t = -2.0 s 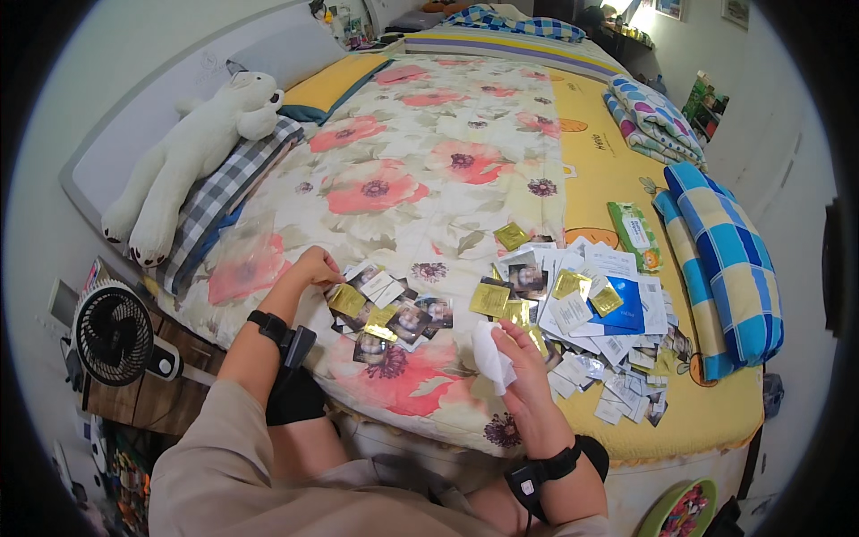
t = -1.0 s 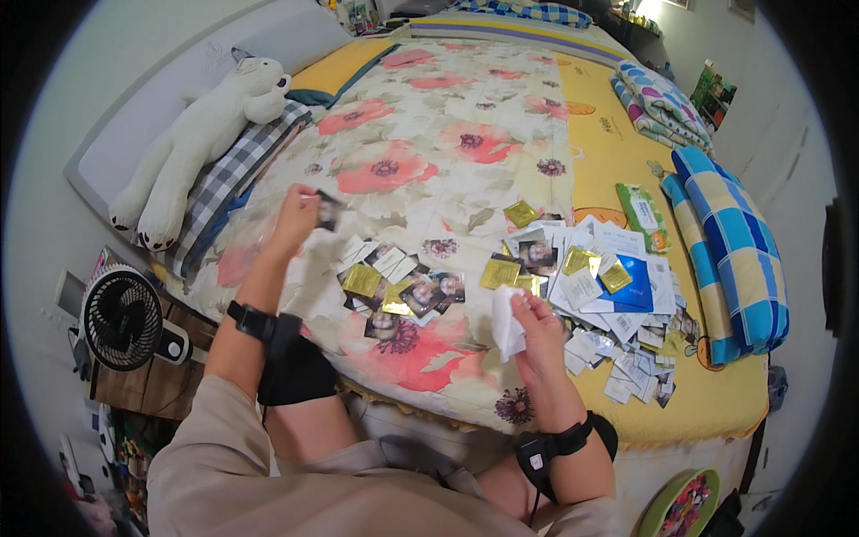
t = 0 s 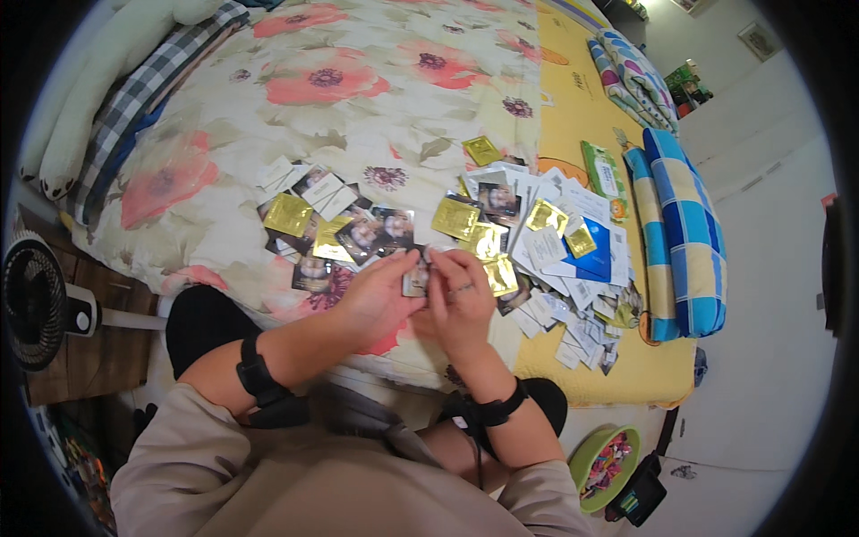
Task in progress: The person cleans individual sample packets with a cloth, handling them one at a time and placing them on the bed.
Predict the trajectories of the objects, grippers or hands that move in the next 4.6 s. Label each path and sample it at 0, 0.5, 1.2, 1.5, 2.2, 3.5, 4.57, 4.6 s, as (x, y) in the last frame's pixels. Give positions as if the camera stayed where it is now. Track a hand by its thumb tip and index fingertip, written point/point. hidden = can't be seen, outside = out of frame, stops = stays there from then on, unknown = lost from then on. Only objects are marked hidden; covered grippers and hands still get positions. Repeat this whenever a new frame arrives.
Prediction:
white cleaning cloth: (438, 252) (443, 254) (379, 305) (419, 270) (399, 345) (562, 255) (457, 239) (458, 239)
gold-backed portrait sample packet: (416, 275) (414, 273) (401, 273) (397, 299) (395, 263) hidden (575, 244) (575, 244)
white sample packet: hidden hidden hidden hidden hidden (315, 175) (416, 271) (416, 271)
left hand: (409, 253)/(425, 250) (411, 244)/(443, 253) (403, 238)/(448, 261) (423, 254)/(471, 264) (375, 214)/(390, 238) (317, 164)/(307, 157) (413, 247)/(446, 253) (411, 244)/(447, 253)
right hand: (436, 276)/(438, 253) (432, 283)/(433, 265) (381, 320)/(378, 304) (421, 283)/(426, 267) (395, 323)/(405, 270) (583, 239)/(591, 230) (447, 267)/(447, 252) (445, 267)/(446, 253)

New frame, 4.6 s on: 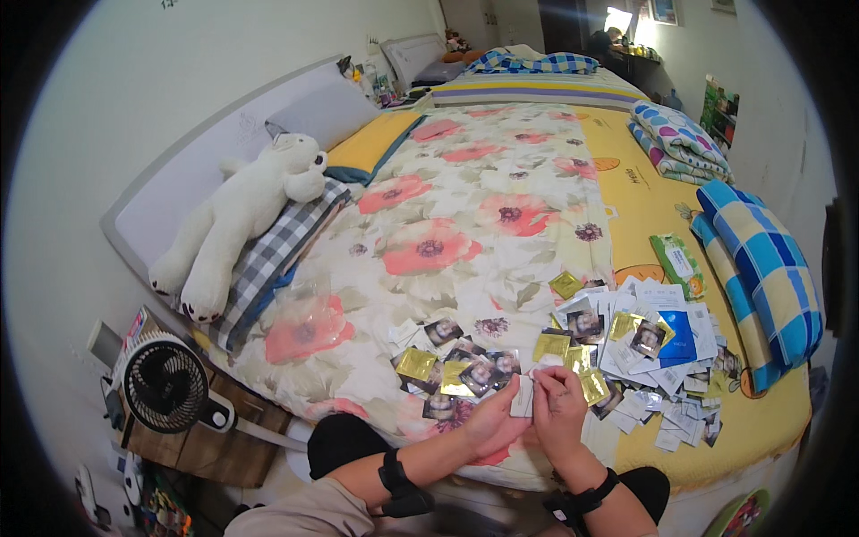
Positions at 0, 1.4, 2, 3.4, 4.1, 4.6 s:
white cleaning cloth: (546, 364) (506, 412) (483, 413) (576, 419) (565, 416) (543, 382)
white sample packet: (522, 396) (507, 385) (490, 396) (587, 344) stops
gold-backed portrait sample packet: hidden hidden hidden hidden (423, 324) (517, 369)
left hand: (513, 375)/(544, 377) (504, 378)/(525, 378) (501, 377)/(538, 379) (441, 376)/(433, 339) (440, 322)/(430, 306) (504, 344)/(529, 341)
right hand: (540, 388)/(538, 376) (512, 422)/(509, 413) (488, 428)/(488, 420) (600, 349)/(579, 361) (573, 367)/(562, 373) (553, 396)/(552, 377)

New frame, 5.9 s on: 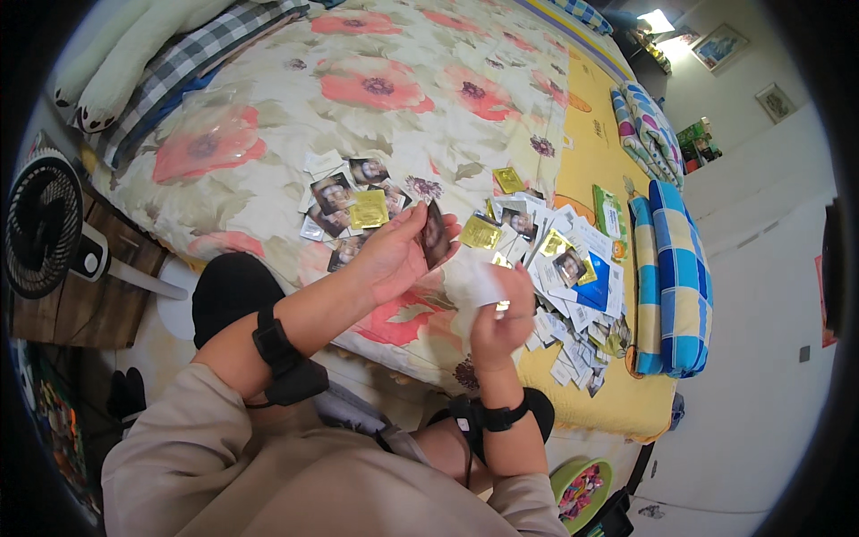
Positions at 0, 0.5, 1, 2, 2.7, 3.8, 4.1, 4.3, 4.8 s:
white cleaning cloth: (485, 283) (357, 232) (364, 173) (419, 180) (495, 229) (467, 302) (455, 325) (451, 295) (387, 208)
gold-backed portrait sample packet: (434, 234) (422, 205) (419, 202) (414, 196) (495, 249) (525, 236) stops
gold-backed portrait sample packet: hidden hidden hidden hidden hidden hidden (359, 175) (371, 173) (384, 192)
left hand: (420, 208)/(447, 216) (394, 183)/(427, 182) (351, 165)/(422, 163) (372, 171)/(440, 183) (458, 245)/(481, 250) (356, 220)/(346, 192) (360, 186)/(353, 159) (374, 147)/(383, 143) (373, 168)/(418, 183)
right hand: (495, 285)/(490, 273) (361, 262)/(380, 209) (353, 214)/(386, 158) (384, 213)/(421, 166) (464, 239)/(504, 219) (482, 252)/(466, 255) (472, 265)/(461, 269) (479, 247)/(470, 249) (378, 218)/(400, 180)

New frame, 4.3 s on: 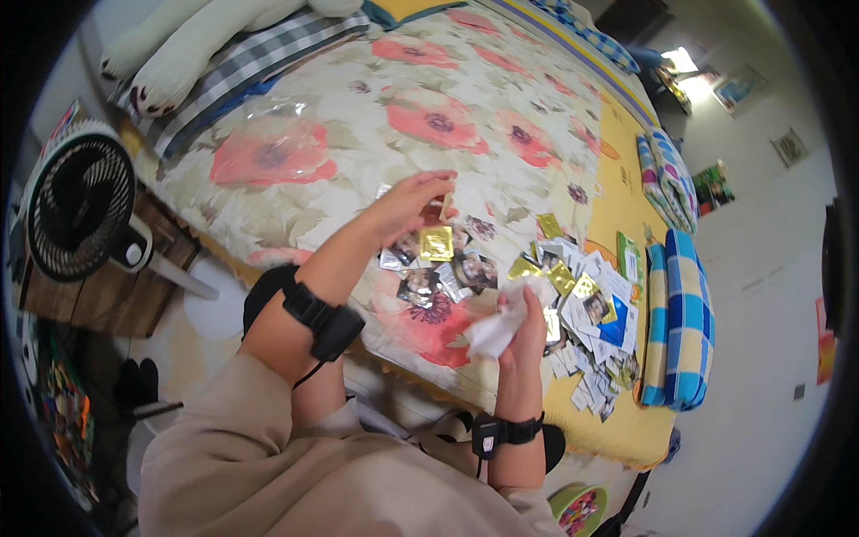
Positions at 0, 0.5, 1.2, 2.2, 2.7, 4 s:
white cleaning cloth: (499, 325) (457, 246) (519, 308) (443, 234) (475, 332) (504, 321)
gold-backed portrait sample packet: (435, 208) (447, 228) (471, 251) (466, 239) (463, 234) (554, 241)
left hand: (451, 190)/(452, 183) (450, 209)/(484, 226) (475, 227)/(484, 218) (448, 217)/(487, 207) (450, 206)/(467, 232) (402, 212)/(402, 209)
right hand: (528, 286)/(518, 286) (449, 254)/(470, 222) (559, 307)/(539, 292) (440, 271)/(459, 228) (497, 303)/(485, 289) (535, 314)/(521, 305)

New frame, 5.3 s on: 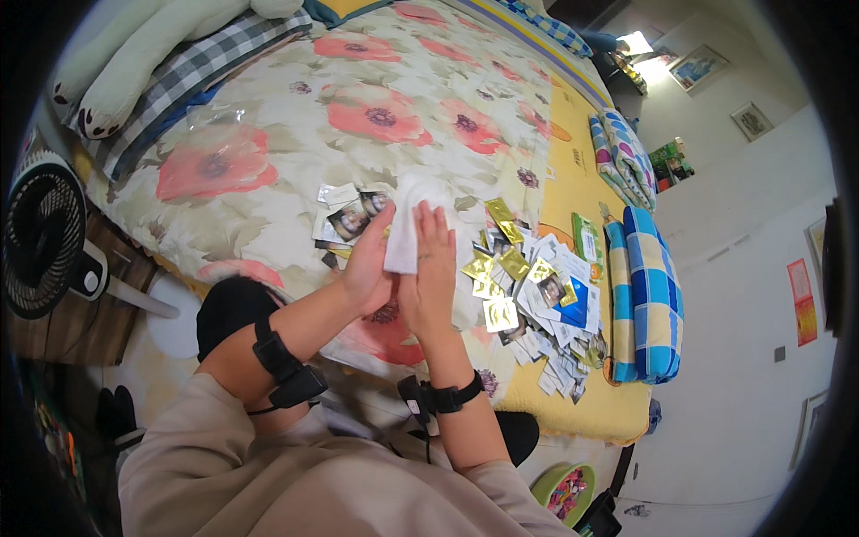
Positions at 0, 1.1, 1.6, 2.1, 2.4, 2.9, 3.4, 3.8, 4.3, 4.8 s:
white cleaning cloth: (409, 222) (434, 258) (402, 252) (438, 243) (410, 261) (457, 247) (456, 320) (466, 318) (483, 306) (501, 251)
gold-backed portrait sample packet: hidden (415, 261) (443, 221) (439, 239) (437, 250) (433, 267) (426, 245) (495, 249) (493, 216) (493, 216)
gold-backed portrait sample packet: (387, 237) (387, 237) (387, 237) (387, 237) (387, 237) (387, 237) (387, 237) (396, 237) (407, 237) (419, 253)
left hand: (389, 204)/(431, 216) (414, 245)/(421, 234) (397, 211)/(443, 216) (424, 231)/(455, 243) (416, 230)/(444, 244) (430, 242)/(454, 252) (414, 224)/(438, 226) (430, 233)/(429, 226) (395, 259)/(394, 253) (427, 248)/(426, 231)
right hand: (407, 256)/(413, 214) (422, 277)/(412, 268) (392, 284)/(406, 244) (434, 262)/(444, 230) (402, 295)/(410, 253) (442, 271)/(458, 252) (485, 292)/(467, 281) (501, 267)/(479, 268) (520, 278)/(497, 270) (494, 255)/(487, 247)

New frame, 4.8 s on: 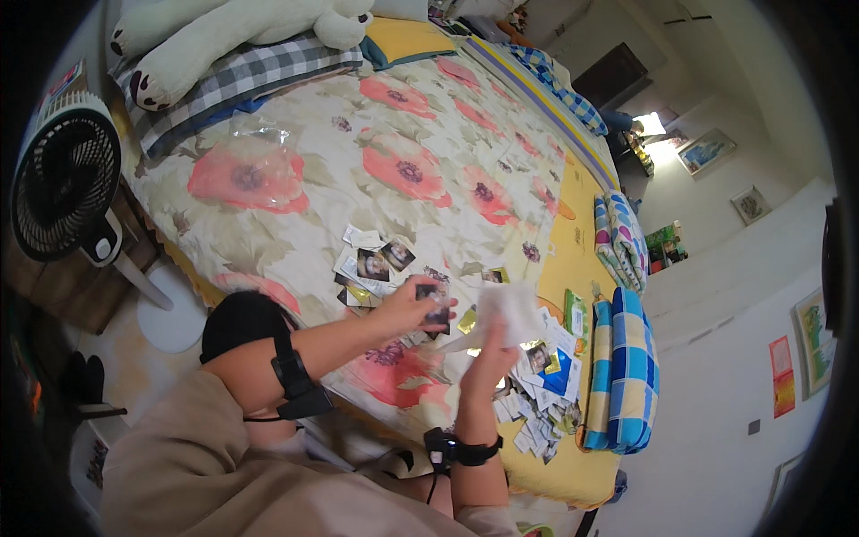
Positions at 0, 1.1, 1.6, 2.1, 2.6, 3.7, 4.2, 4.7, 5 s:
white cleaning cloth: (505, 315) (441, 321) (483, 295) (446, 331) (432, 310) (419, 366) (426, 375) (452, 379) (461, 377)
gold-backed portrait sample packet: (432, 306) hidden hidden (433, 313) hidden (488, 328) (547, 331) stops
left hand: (439, 303)/(439, 287) (440, 296)/(465, 313) (453, 309)/(473, 316) (448, 309)/(458, 294) (424, 272)/(454, 293) (442, 298)/(451, 290) (399, 331)/(413, 318) (394, 316)/(398, 314) (407, 311)/(405, 309)
right hand: (499, 319)/(492, 311) (414, 341)/(423, 313) (461, 317)/(438, 314) (464, 343)/(449, 321) (412, 334)/(407, 311) (453, 334)/(445, 332) (455, 357)/(445, 347) (491, 370)/(476, 358) (502, 372)/(488, 358)

